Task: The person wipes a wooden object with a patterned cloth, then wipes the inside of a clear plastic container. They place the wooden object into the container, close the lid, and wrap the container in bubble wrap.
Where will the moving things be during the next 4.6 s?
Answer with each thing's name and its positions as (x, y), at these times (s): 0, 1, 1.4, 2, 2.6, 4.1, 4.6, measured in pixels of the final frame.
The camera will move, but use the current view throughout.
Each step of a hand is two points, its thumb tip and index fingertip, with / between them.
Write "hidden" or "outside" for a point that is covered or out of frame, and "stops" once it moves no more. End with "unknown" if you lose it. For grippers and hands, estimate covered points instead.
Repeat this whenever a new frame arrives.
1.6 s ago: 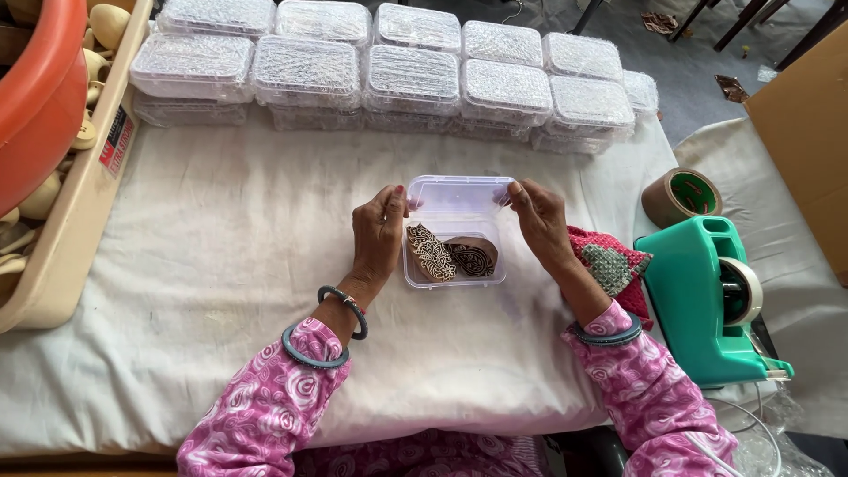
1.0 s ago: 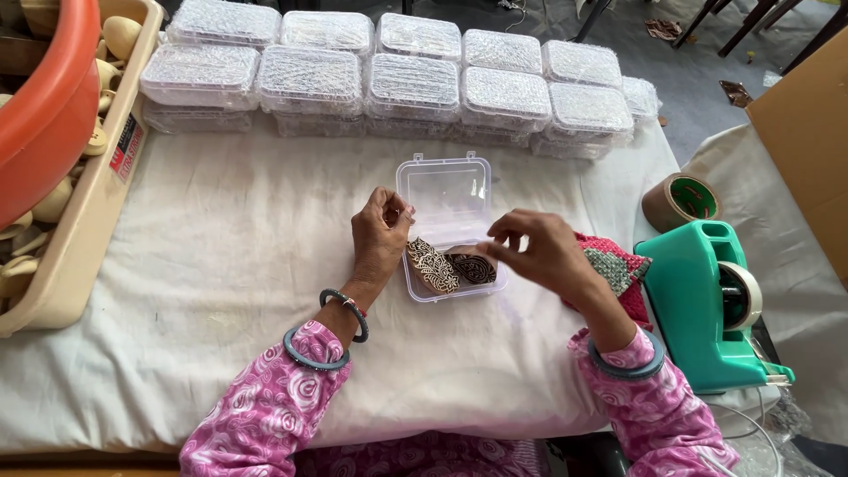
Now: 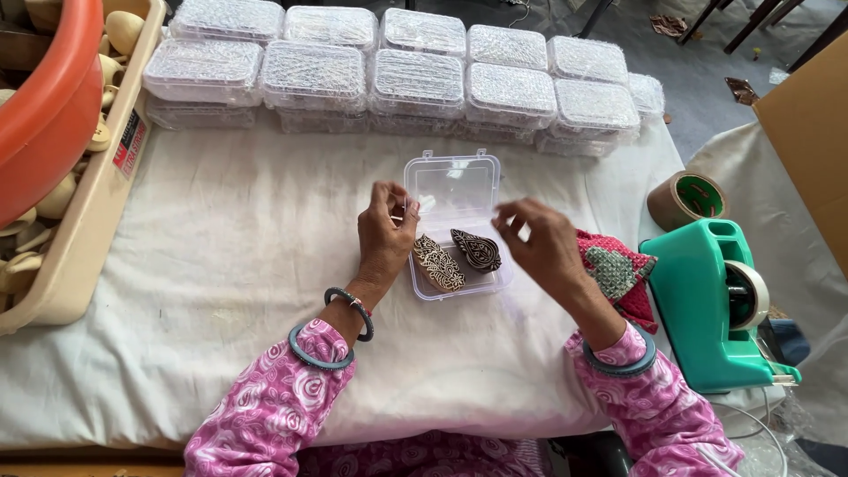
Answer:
clear plastic container with hinged lid: (456, 244) (478, 260) (477, 261) (459, 255) (459, 257) (463, 234) (465, 231)
dark teardrop wooden printing block: (477, 250) (493, 257) (493, 252) (483, 245) (481, 248) (484, 229) (486, 225)
light-patterned leaf wooden printing block: (437, 264) hidden hidden hidden hidden (451, 235) (453, 233)
left hand: (417, 203)/(406, 196) (488, 295)/(488, 239) (497, 300)/(488, 238) (500, 292)/(484, 238) (503, 295)/(488, 235) (449, 198)/(446, 201) (454, 195)/(452, 199)
right hand: (495, 225)/(497, 215) (497, 216)/(492, 218) (491, 269)/(487, 213) (485, 269)/(484, 214) (487, 263)/(488, 211) (515, 221)/(516, 211) (520, 220)/(518, 202)

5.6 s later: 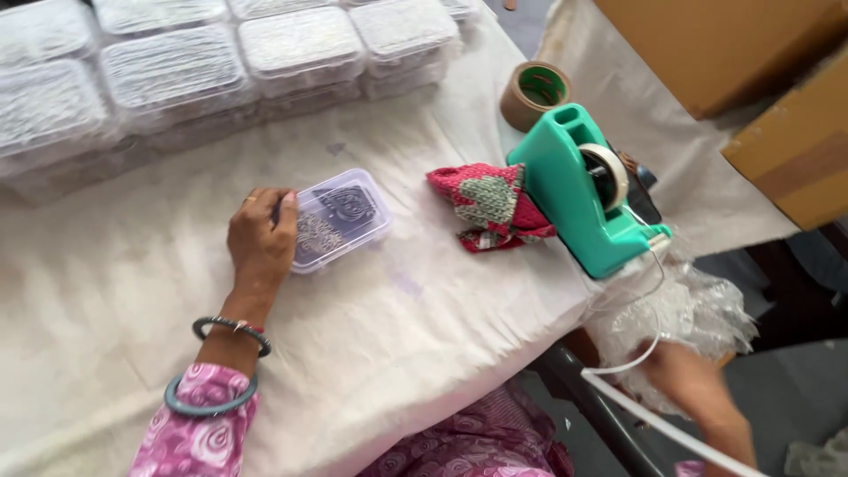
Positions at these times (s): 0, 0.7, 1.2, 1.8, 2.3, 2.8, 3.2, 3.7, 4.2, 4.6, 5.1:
clear bubble wrap sheet: (649, 338) (756, 329) (695, 375) (574, 372) (569, 375) (568, 363) (560, 359) (506, 301) (410, 287) (348, 258) (272, 274)
crumpled bunch of bubble wrap: (689, 315) (724, 325) (686, 317) (695, 337) (695, 337) (695, 337) (711, 333) (706, 323) (687, 328) (718, 304) (665, 337)
left hand: (289, 194)/(293, 196) (292, 193)/(297, 196) (286, 194)/(289, 196) (526, 427)/(528, 334) (536, 354)/(575, 326) (519, 357)/(566, 364) (498, 378)/(509, 384) (446, 308)/(466, 305) (400, 266)/(407, 253) (285, 243)/(294, 224) (177, 248)/(179, 225)
right hand: (630, 356)/(633, 360) (806, 316)/(806, 323) (693, 365)/(681, 346) (589, 371)/(579, 347) (565, 372)/(565, 346) (571, 362)/(575, 343) (651, 308)/(644, 290) (627, 338)/(644, 272) (688, 307)/(688, 288) (612, 278)/(627, 273) (608, 274)/(624, 257)

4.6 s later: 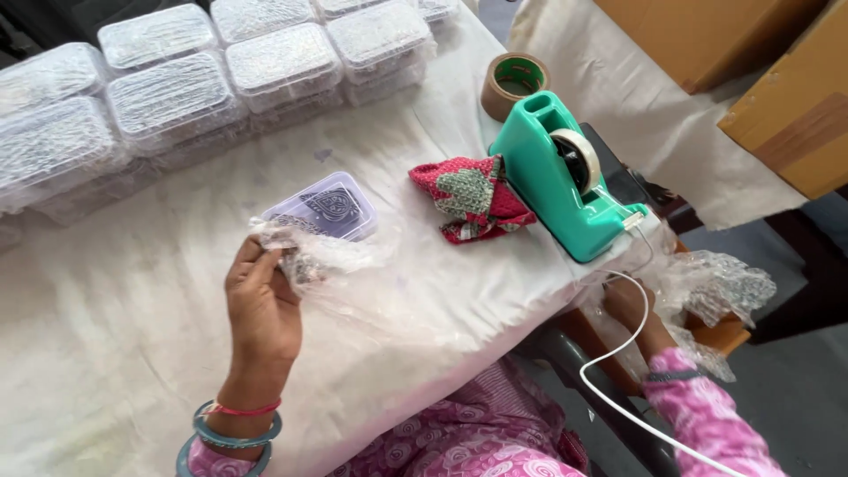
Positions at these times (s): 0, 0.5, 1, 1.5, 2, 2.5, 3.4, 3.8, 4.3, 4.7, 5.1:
clear bubble wrap sheet: (331, 258) (263, 276) (258, 288) (254, 286) (308, 239) (247, 256) (268, 259) (234, 220) (267, 219) (272, 268) (280, 295)
crumpled bunch of bubble wrap: (696, 291) (634, 323) (634, 323) (634, 323) (634, 323) hidden hidden hidden hidden hidden hidden
left hand: (271, 246)/(277, 227) (173, 254)/(175, 232) (172, 249)/(180, 241) (165, 242)/(178, 231) (222, 239)/(247, 247) (203, 238)/(204, 237) (237, 244)/(228, 228) (185, 245)/(186, 210) (270, 256)/(237, 215) (239, 259)/(226, 259) (237, 238)/(234, 275)
right hand: (609, 274)/(625, 269) (604, 270)/(620, 252) unknown

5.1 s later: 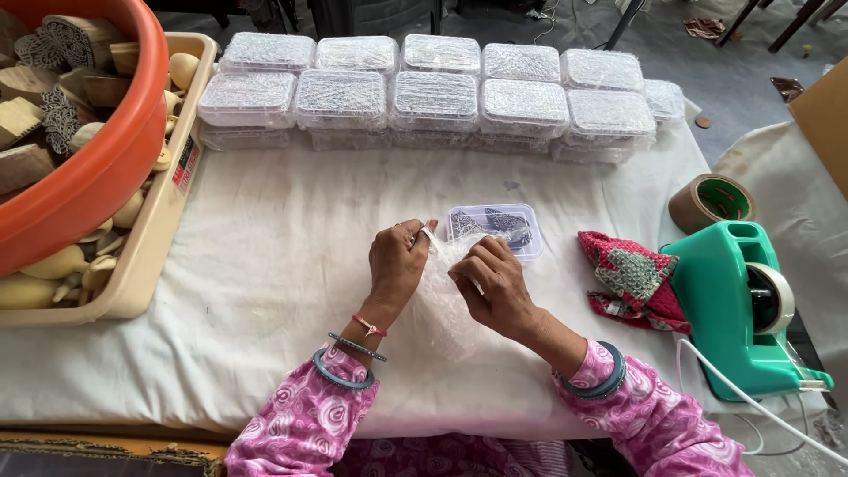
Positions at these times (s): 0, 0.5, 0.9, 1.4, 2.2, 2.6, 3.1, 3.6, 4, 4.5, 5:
clear bubble wrap sheet: (448, 285) (458, 260) (456, 285) (485, 277) (482, 269) (478, 285) (487, 293) (512, 248) (510, 220) (494, 299) (456, 282)
left hand: (432, 224)/(414, 251) (424, 231)/(430, 220) (440, 235)/(446, 250) (481, 269)/(462, 279) (462, 250)/(461, 231) (458, 250)/(459, 225) (475, 257)/(482, 225) (469, 260)/(476, 233) (374, 224)/(364, 182) (485, 275)/(459, 218) (437, 233)/(440, 226)
right hand: (452, 272)/(459, 273) (487, 234)/(490, 222) (461, 260)/(474, 243) (505, 226)/(506, 222) (517, 223)/(508, 216) (486, 249)/(482, 226) (493, 236)/(492, 235) (562, 195)/(556, 199) (563, 201)/(561, 191) (529, 222)/(518, 212) (516, 232)/(502, 212)

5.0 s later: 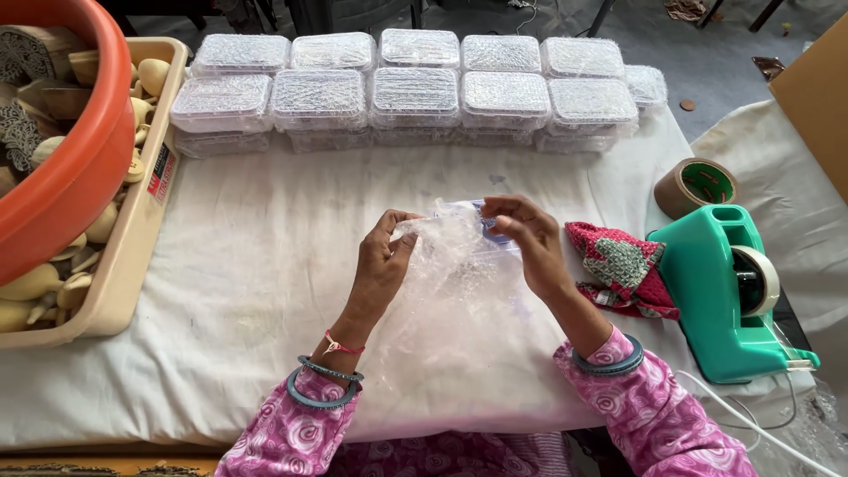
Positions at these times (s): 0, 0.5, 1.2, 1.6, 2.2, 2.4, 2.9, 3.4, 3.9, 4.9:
clear bubble wrap sheet: (444, 278) (460, 252) (471, 252) (476, 261) (490, 258) (482, 259) (495, 272) (500, 281) (477, 233) (468, 239)
left hand: (421, 231)/(424, 224) (376, 208)/(376, 213) (403, 220)/(394, 214) (417, 233)/(401, 209) (418, 241)/(418, 235) (408, 225)/(396, 209) (429, 210)/(428, 161) (492, 226)/(479, 192) (430, 181)/(428, 190) (402, 190)/(390, 176)
right hand: (500, 225)/(486, 206) (526, 201)/(524, 207) (542, 184)/(551, 174) (481, 225)/(485, 205) (545, 175)/(551, 184) (538, 176)/(541, 180) (516, 189)/(521, 189) (513, 196)/(518, 192) (520, 219)/(525, 211) (472, 248)/(491, 191)

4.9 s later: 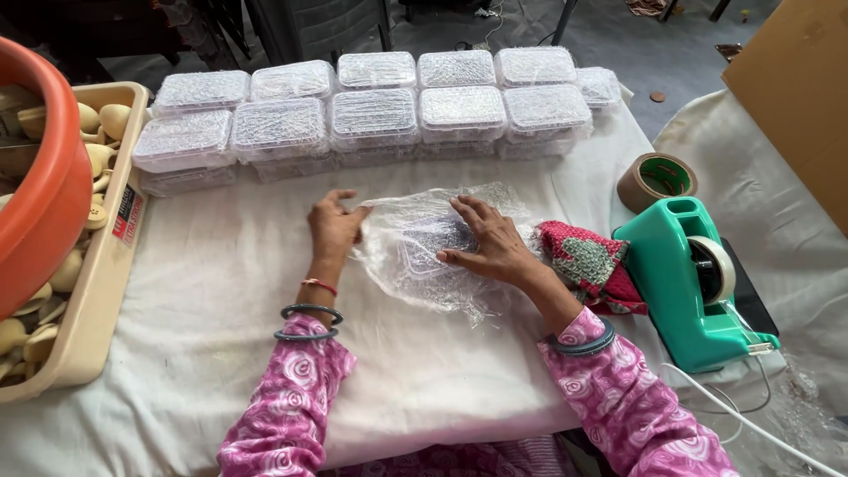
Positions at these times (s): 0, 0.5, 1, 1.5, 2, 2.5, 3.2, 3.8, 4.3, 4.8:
clear bubble wrap sheet: (437, 249) (443, 250) (447, 245) (439, 244) (434, 239) (426, 237) (434, 241) (434, 242) (433, 241) (413, 237)
left hand: (368, 207)/(356, 194) (457, 236)/(447, 206) (436, 296)/(417, 198) (402, 218)/(381, 187) (401, 231)/(367, 191) (439, 287)/(425, 230) (428, 238)/(420, 230) (428, 234)/(418, 233) (426, 229)/(417, 230) (453, 273)/(447, 252)
right hand: (439, 258)/(456, 200) (447, 262)/(456, 199) (472, 286)/(467, 196) (467, 230)/(471, 204) (478, 209)/(483, 207) (484, 201)/(488, 191) (480, 241)/(458, 216) (517, 192)/(521, 181) (457, 229)/(466, 229) (457, 224)/(463, 220)

